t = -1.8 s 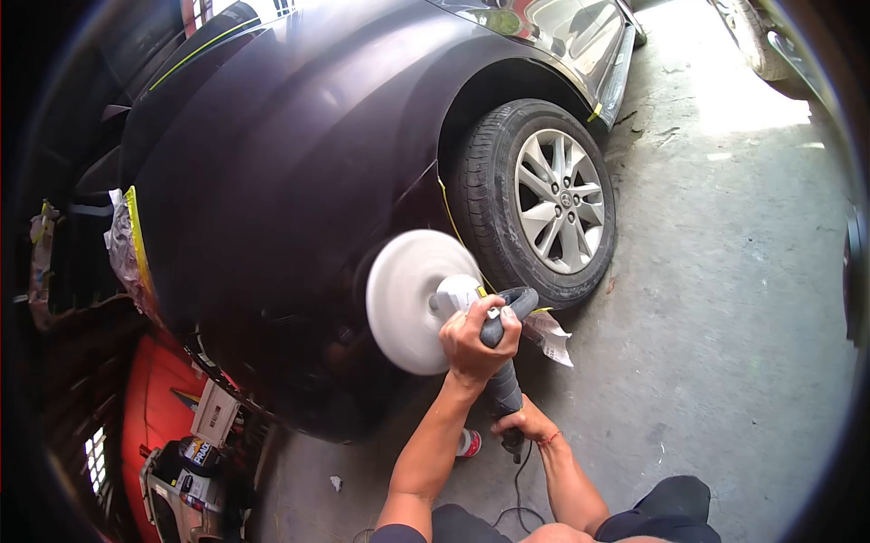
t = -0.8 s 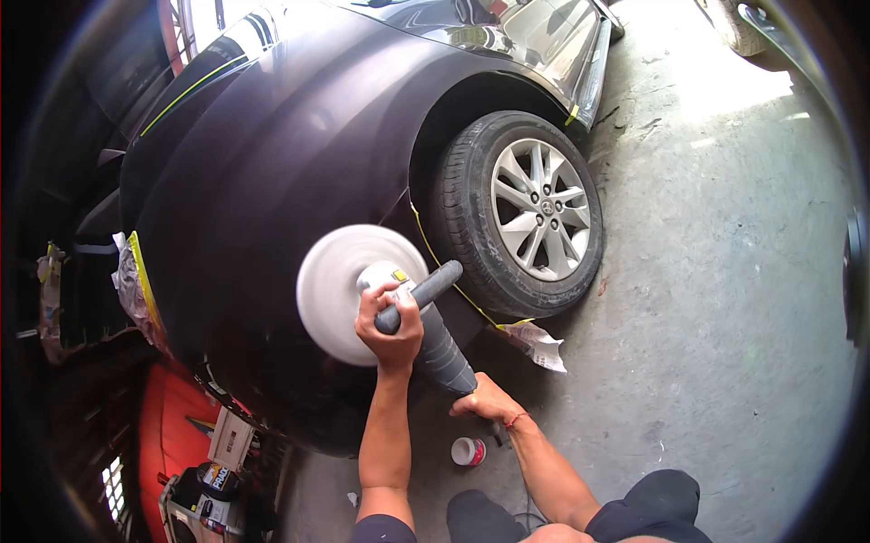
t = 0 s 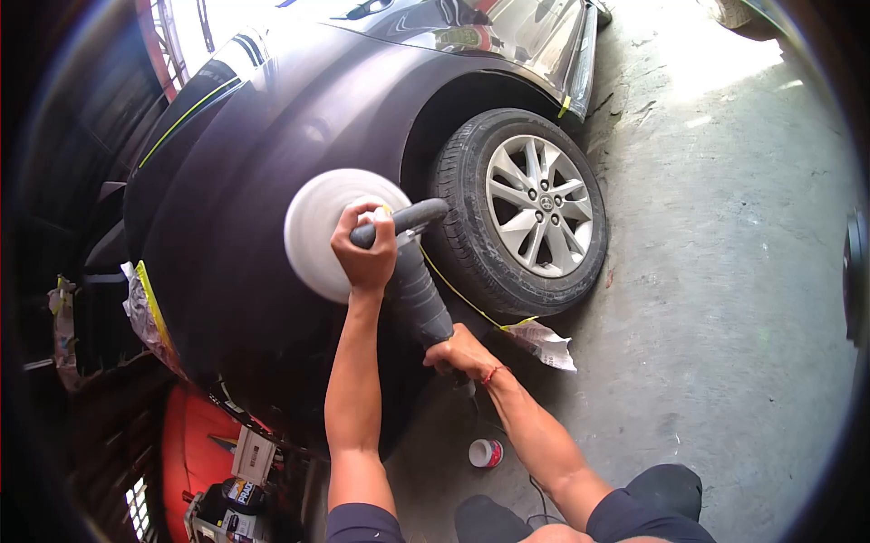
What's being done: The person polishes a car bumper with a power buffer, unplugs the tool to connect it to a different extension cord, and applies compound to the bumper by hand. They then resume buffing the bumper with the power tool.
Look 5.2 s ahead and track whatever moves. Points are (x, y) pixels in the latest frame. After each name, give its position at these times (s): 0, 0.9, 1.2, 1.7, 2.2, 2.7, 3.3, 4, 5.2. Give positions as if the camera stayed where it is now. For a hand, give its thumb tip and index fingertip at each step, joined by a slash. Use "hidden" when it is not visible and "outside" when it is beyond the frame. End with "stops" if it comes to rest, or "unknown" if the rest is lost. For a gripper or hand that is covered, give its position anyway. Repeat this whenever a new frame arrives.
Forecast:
power buffer with white pad: (382, 250) (388, 310) (353, 381) (401, 310) (361, 396) (415, 319) (432, 329) (375, 254) (426, 333)
left hand: (379, 213)/(379, 206) (373, 297)/(371, 289) (328, 394)/(323, 385) (382, 303)/(379, 292) (336, 411)/(327, 405) (440, 299)/(434, 291) (482, 309)/(475, 305) (429, 199)/(420, 197) (462, 329)/(456, 322)
right hand: (428, 359)/(435, 357) (462, 404)/(472, 400) (450, 445)/(449, 431) (457, 413)/(466, 408) (462, 453)/(463, 439) (480, 420)/(483, 412) (491, 432)/(481, 413) (423, 363)/(419, 352) (469, 437)/(467, 426)

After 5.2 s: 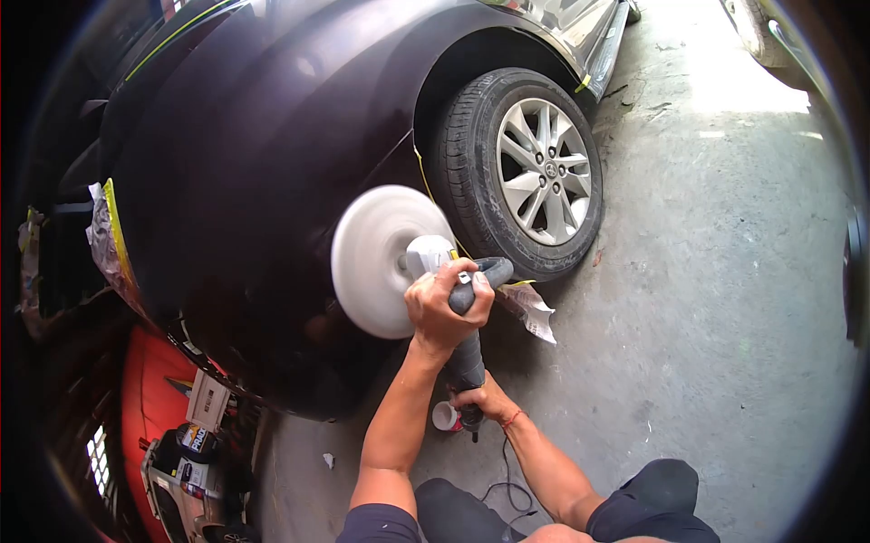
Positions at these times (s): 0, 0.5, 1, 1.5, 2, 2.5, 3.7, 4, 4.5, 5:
power buffer with white pad: (427, 278) (467, 339) (450, 319) (422, 339) (385, 392) (456, 326) (339, 374) (374, 299) (288, 367) (217, 402)
left hand: (477, 276)/(472, 268) (511, 353)/(507, 350) (486, 339)/(482, 334) (436, 371)/(429, 363) (393, 430)/(383, 424) (492, 344)/(488, 333) (338, 405)/(328, 391) (353, 311)/(352, 297) (253, 419)/(251, 401) (158, 443)/(169, 435)
right hand: (455, 400)/(452, 388) (462, 445)/(457, 432) (454, 424)/(455, 416) (436, 440)/(440, 433) (419, 475)/(422, 465) (452, 431)/(455, 421) (444, 432)/(433, 414) (442, 399)/(443, 384) (379, 433)/(380, 417) (280, 468)/(287, 419)

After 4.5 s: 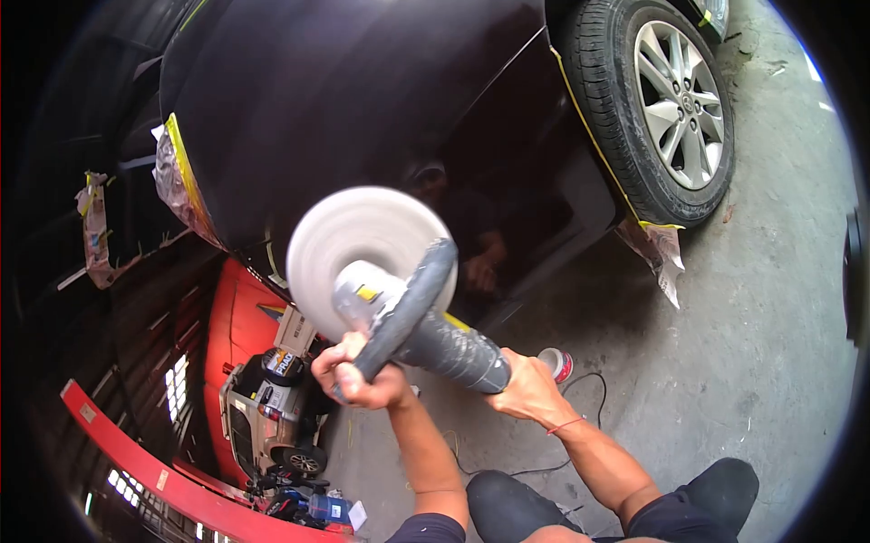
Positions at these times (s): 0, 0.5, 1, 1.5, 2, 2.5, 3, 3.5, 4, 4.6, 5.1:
power buffer with white pad: (389, 301) (301, 338) (329, 313) (392, 282) (421, 344) (403, 453) (377, 469) (443, 439) (464, 443) stops
red and white compound tub: (555, 365) (555, 365) (555, 365) (555, 365) (555, 365) (555, 365) (555, 365) (555, 365) (555, 365) (488, 412) (448, 448)
left hand: (337, 371)/(338, 346) (220, 390)/(234, 380) (246, 361)/(251, 344) (336, 298)/(337, 284) (375, 378)/(370, 358) (389, 457)/(395, 452) (502, 486)/(506, 486) (565, 525)/(567, 520) (581, 518)/(582, 515) (444, 457)/(460, 445) (411, 449)/(424, 430)
right hand: (492, 390)/(495, 369) (363, 426)/(382, 365) (396, 427)/(420, 365) (438, 413)/(477, 362) (478, 415)/(465, 390) (474, 468)/(446, 482) (504, 479)/(514, 460) (552, 479)/(557, 459) (568, 447)/(580, 431) (502, 421)/(489, 417) (480, 435)/(441, 430)

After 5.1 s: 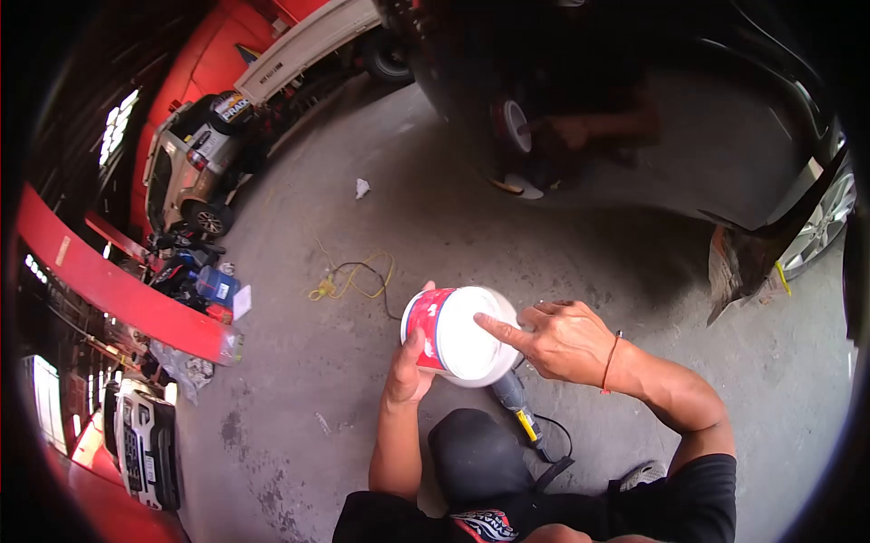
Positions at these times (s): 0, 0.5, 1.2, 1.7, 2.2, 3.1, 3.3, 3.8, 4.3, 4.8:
red and white compound tub: (457, 334) (547, 336) (578, 308) (571, 314) (571, 315) (574, 322) (580, 321) (611, 370) (611, 365) (610, 359)
left hand: (418, 328)/(429, 287) (570, 338)/(538, 296) (561, 282)/(587, 277) (559, 296)/(570, 287) (564, 297)/(574, 284) (561, 307)/(573, 279) (566, 306)/(576, 276) (610, 355)/(623, 337) unknown
right hand: (532, 351)/(486, 319) (605, 391)/(576, 353) unknown

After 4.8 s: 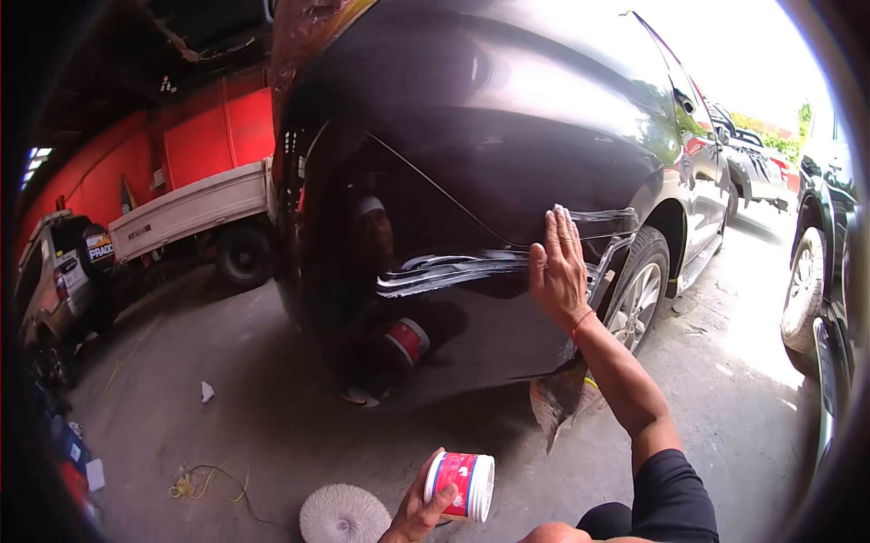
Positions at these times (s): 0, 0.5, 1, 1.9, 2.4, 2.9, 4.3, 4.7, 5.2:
red and white compound tub: (444, 486) (427, 486) (415, 485) (456, 479) (393, 484) (324, 467) (358, 463) (337, 460) (241, 480)
right hand: (536, 244)/(555, 212) (297, 126)/(320, 80) (515, 236)/(532, 185) (428, 328)/(433, 266) (477, 318)/(497, 267) (306, 315)/(287, 288) (491, 396)/(494, 367) (467, 378)/(486, 335) (324, 392)/(302, 368)

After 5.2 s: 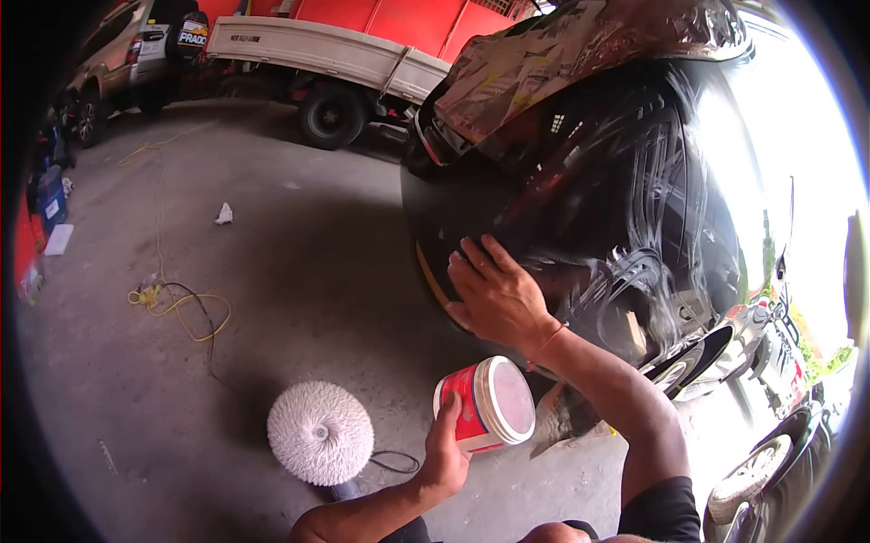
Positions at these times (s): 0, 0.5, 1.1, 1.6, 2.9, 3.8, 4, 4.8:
red and white compound tub: (484, 405) (455, 380) (372, 445) (314, 499) outside hidden hidden hidden
left hand: (448, 393)/(471, 374) (426, 387)/(457, 372) (337, 434)/(345, 422) (316, 521)/(304, 485) (280, 485)/(256, 475) (309, 405)/(285, 393) (307, 406)/(284, 394) (303, 411)/(286, 413)
right hand: (463, 306)/(458, 269) (577, 128)/(590, 98) (399, 463)/(393, 444) (350, 499)/(340, 490) (335, 417)/(345, 424) (343, 490)/(354, 449) (351, 503)/(353, 467) (323, 478)/(332, 464)

